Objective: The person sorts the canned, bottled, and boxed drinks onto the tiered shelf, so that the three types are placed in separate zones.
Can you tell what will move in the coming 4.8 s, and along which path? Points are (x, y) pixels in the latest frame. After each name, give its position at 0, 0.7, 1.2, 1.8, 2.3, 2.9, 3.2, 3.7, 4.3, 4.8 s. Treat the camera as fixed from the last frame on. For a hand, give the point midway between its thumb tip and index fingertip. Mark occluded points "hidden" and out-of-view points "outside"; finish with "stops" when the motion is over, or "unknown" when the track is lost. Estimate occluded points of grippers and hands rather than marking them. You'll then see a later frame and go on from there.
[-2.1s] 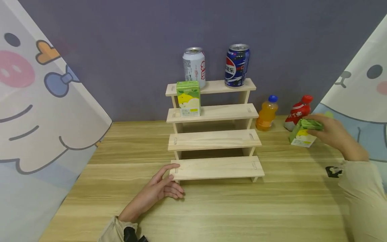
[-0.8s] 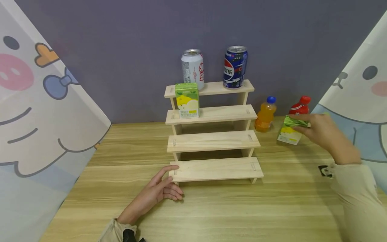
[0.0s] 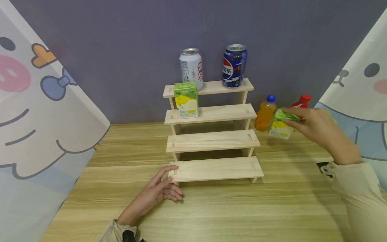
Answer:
green and yellow juice box: (283, 124) (280, 111) (275, 97) (250, 92) (233, 96) (229, 100) stops
right hand: (288, 118) (286, 104) (285, 90) (256, 85) (238, 87) (231, 88) (230, 86) (233, 86) (250, 92) (264, 94)

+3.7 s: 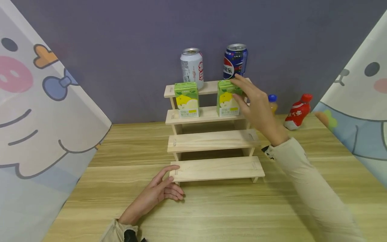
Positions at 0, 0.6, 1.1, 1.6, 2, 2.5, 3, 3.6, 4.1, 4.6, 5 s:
orange soda bottle with blue cap: (272, 107) (272, 107) (272, 107) (272, 107) (272, 107) (263, 113) (264, 113) (264, 108) (265, 103) (262, 100) (258, 95)
right hand: (234, 85) (250, 91) (265, 94) (271, 96) (272, 101) (272, 102) (273, 102) (274, 98) (275, 91) (277, 87) (280, 85)

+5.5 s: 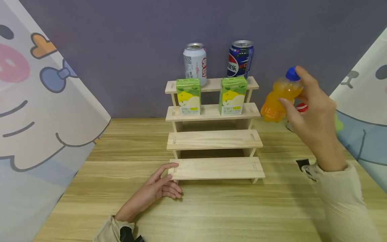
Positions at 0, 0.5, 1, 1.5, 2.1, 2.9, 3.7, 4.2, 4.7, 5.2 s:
orange soda bottle with blue cap: (281, 96) (273, 96) (246, 97) (222, 106) (189, 117) (190, 122) stops
right hand: (292, 84) (285, 85) (253, 86) (222, 95) (184, 106) (186, 112) (195, 118) (218, 122) (262, 98) (292, 89)

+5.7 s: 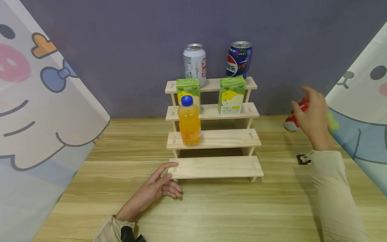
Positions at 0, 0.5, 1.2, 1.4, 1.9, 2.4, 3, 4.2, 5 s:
red bottle with red cap: (296, 114) (296, 114) (298, 113) (298, 114) (298, 114) (293, 115) (287, 107) (289, 103) (265, 112)
right hand: (303, 92) (312, 97) (309, 102) (311, 102) (310, 104) (303, 103) (294, 94) (289, 88) (269, 100)

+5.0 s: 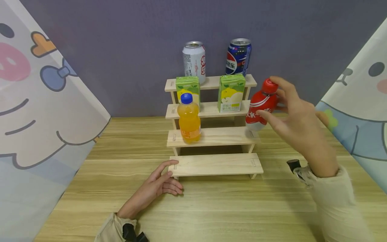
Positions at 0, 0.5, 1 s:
red bottle with red cap: (262, 107) (244, 115) (240, 118)
right hand: (268, 98) (247, 107) (243, 109)

